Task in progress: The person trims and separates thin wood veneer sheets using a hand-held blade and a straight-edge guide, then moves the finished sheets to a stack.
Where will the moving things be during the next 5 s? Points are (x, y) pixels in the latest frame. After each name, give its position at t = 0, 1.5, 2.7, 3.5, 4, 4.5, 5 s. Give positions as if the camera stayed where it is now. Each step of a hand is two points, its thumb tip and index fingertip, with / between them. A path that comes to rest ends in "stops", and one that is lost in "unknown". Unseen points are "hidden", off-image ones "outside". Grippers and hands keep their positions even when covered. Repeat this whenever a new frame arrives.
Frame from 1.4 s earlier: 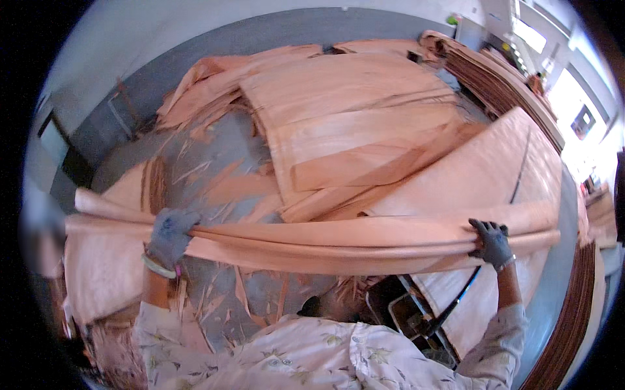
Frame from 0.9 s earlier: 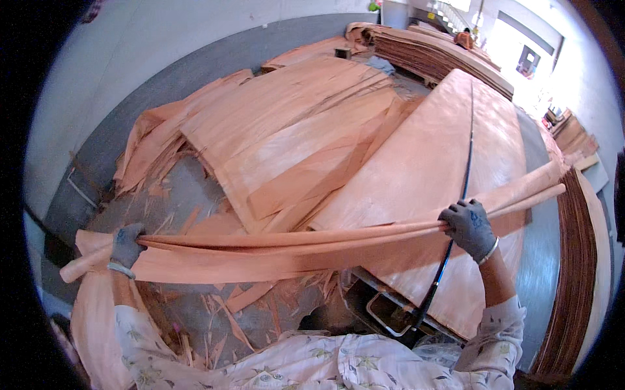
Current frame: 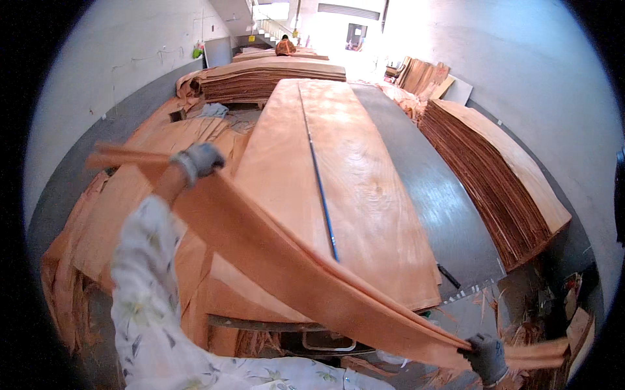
large thin veneer sheet: (308, 283) (419, 228) (390, 224) (365, 208) (360, 207) (359, 208) (353, 206)
long blue rod with black handle: (315, 164) (316, 172) (360, 171) (377, 192) (380, 193) (377, 191) (372, 193)
left hand: (211, 168)/(219, 168) (357, 332)/(361, 336) (374, 327)/(356, 318) (321, 301)/(311, 286) (328, 316)/(302, 297) (314, 301)/(305, 297) (296, 300)/(308, 295)
right hand: (462, 353)/(467, 344) (473, 318)/(477, 317) (424, 297)/(419, 300) (427, 326)/(424, 326) (427, 335)/(423, 333) (420, 331)/(416, 331) (416, 333)/(413, 330)

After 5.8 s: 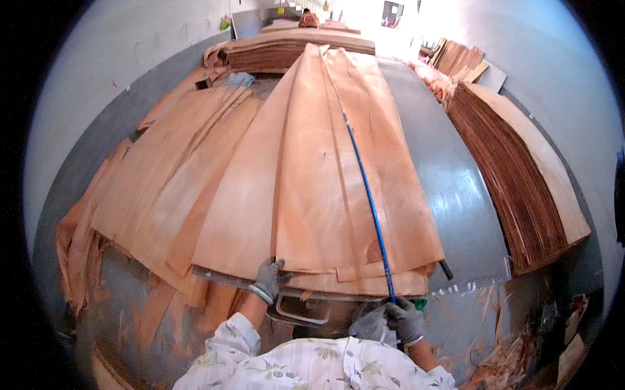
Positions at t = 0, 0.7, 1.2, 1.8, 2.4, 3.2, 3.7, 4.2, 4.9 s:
large thin veneer sheet: (340, 168) (345, 182) (350, 168) (314, 172) (328, 196) (328, 196) (342, 179) (331, 170) (325, 177)
long blue rod with black handle: (356, 151) (373, 161) (376, 161) (367, 158) (350, 149) (329, 151) (324, 142) (293, 149) (304, 148)
small black knife: (446, 269) (446, 269) (446, 269) (446, 269) (446, 269) (439, 262) (429, 259) (333, 265) (399, 221)
left hand: (279, 261)/(280, 257) (363, 266)/(375, 252) (345, 240)/(348, 239) (192, 244)/(190, 245) (303, 285)/(309, 286) (319, 296)/(321, 293) (312, 305)/(311, 302) (288, 321)/(286, 322) (312, 318)/(305, 313)
right hand: (388, 306)/(387, 303) (408, 311)/(407, 307) (409, 312)/(407, 307) (399, 300)/(396, 299) (363, 254)/(356, 251) (440, 273)/(442, 266) (424, 268)/(419, 265) (334, 278)/(341, 263) (389, 237)/(388, 237)

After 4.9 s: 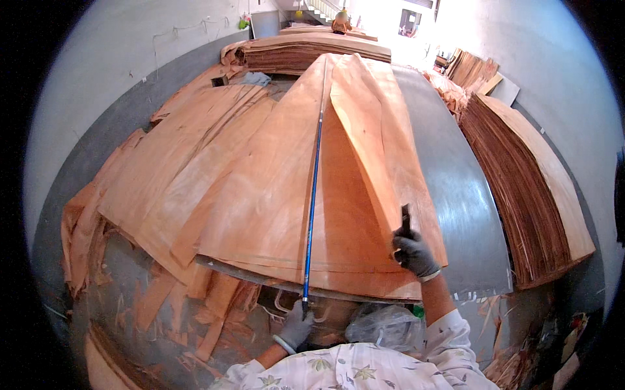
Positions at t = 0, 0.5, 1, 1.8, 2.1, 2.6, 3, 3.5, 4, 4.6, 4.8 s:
large thin veneer sheet: (337, 175) (342, 179) (359, 180) (337, 175) (329, 175) (342, 177) (332, 177) (347, 175) (342, 176) (321, 186) (337, 176)
long blue rod with black handle: (318, 146) (344, 148) (410, 301) (447, 306) (436, 304) (462, 347) (462, 341) (483, 318) (478, 306) (482, 313) (479, 319)
small black knife: (405, 222) (440, 202) (383, 241) (449, 260) (441, 253) (480, 303) (479, 292) (494, 270) (489, 261) (488, 260) (491, 266)
left hand: (312, 313)/(306, 308) (362, 298)/(354, 294) (415, 298)/(413, 295) (293, 282)/(296, 283) (226, 258)/(227, 255) (211, 270)/(209, 271) (220, 256)/(219, 256) (252, 256)/(248, 256) (258, 261)/(254, 262) (202, 238)/(202, 239) (208, 235)/(209, 237)
right hand: (395, 238)/(394, 239) (427, 222)/(423, 217) (377, 260)/(373, 256) (438, 265)/(448, 250) (427, 266)/(434, 248) (464, 308)/(469, 296) (465, 296)/(481, 281) (483, 279)/(498, 260) (475, 267)/(487, 253) (479, 266)/(491, 250) (481, 271)/(490, 257)

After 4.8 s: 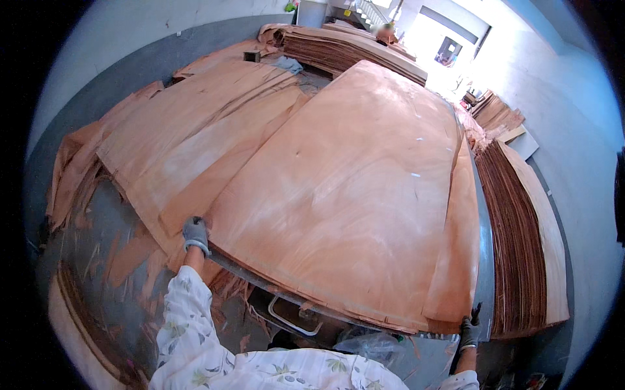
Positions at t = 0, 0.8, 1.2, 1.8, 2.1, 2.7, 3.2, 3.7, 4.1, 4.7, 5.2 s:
large thin veneer sheet: (352, 190) (372, 184) (399, 210) (385, 208) (381, 206) (384, 205) (384, 210) (371, 191) stops
long blue rod with black handle: (456, 359) (456, 333) (479, 239) (438, 202) (423, 192) (427, 192) (425, 192) (408, 175) stops
small black knife: (477, 313) (462, 338) (462, 387) (433, 337) (419, 325) (422, 325) (417, 325) (415, 336) outside outside (472, 368)
left hand: (199, 220)/(200, 222) (184, 226)/(183, 226) (180, 224)/(177, 225) (169, 214)/(173, 215) (170, 219)/(170, 220) (176, 217)/(172, 218) (182, 216)/(175, 215) (186, 221)/(176, 210) (373, 319)/(376, 314) (443, 314)/(442, 305) (475, 293)/(472, 281)
right hand: (466, 315)/(477, 304) (454, 342)/(461, 338) (454, 384)/(456, 383) (424, 341)/(432, 332) (411, 327)/(417, 321) (414, 326)/(415, 322) (410, 324)/(414, 321) (413, 342)/(416, 336) outside outside outside

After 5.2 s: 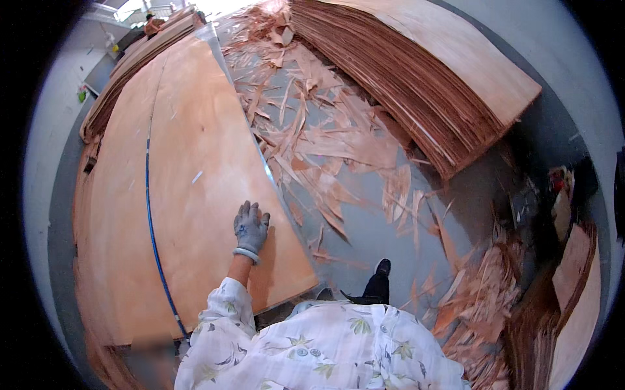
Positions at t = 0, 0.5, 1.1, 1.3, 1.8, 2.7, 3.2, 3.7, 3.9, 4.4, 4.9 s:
small black knife: (412, 278) (445, 210) (376, 141) hidden hidden (303, 56) (311, 59) (280, 44) (274, 41) (274, 40) (279, 26)
left hand: (266, 217)/(253, 205) (275, 225)/(253, 209) (264, 171)/(251, 170) (254, 131)/(242, 131) (237, 122)/(222, 129) (220, 70)/(220, 71) (236, 43)/(235, 44) (235, 47)/(235, 50) (230, 45)/(230, 45) (211, 29)/(211, 29) (230, 28)/(232, 29)
right hand: (419, 314)/(420, 314) (441, 221)/(439, 221) (380, 146)/(379, 148) (381, 132)/(380, 134) (347, 89)/(345, 91) (307, 59)/(305, 60) (313, 59)/(314, 62) (283, 43)/(282, 45) (276, 40)/(277, 42) (276, 38)/(277, 40) (279, 26)/(278, 28)

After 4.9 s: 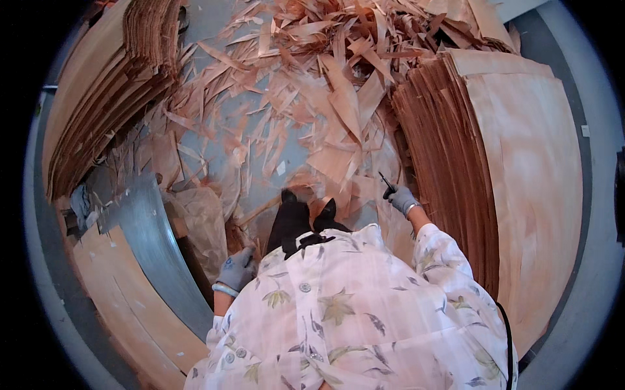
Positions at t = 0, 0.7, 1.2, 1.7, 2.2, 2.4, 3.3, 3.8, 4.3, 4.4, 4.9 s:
small black knife: (387, 183) (381, 154) (365, 108) (371, 101) (364, 87) (357, 74) (315, 70) (188, 183) (160, 240) (171, 247) (152, 241)
long curled veneer strip: hidden (371, 93) (371, 93) (369, 108) (390, 90) (381, 76) (156, 65) (105, 288) (233, 367) (241, 369) outside
left hand: (251, 263)/(252, 251) (253, 150)/(256, 146) (308, 170)/(290, 153) (318, 171)/(299, 154) (322, 138)/(311, 123) (340, 99)/(330, 84) (80, 130)/(85, 122) (125, 385)/(119, 373) (241, 384)/(243, 382) outside outside
right hand: (388, 199)/(385, 196) (380, 167)/(382, 167) (373, 106)/(371, 105) (375, 95)/(378, 97) (371, 80)/(372, 83) (370, 66)/(370, 69) (325, 79)/(315, 82) (186, 188)/(175, 175) (181, 254)/(158, 241) (188, 251)/(163, 245) (154, 239)/(147, 238)

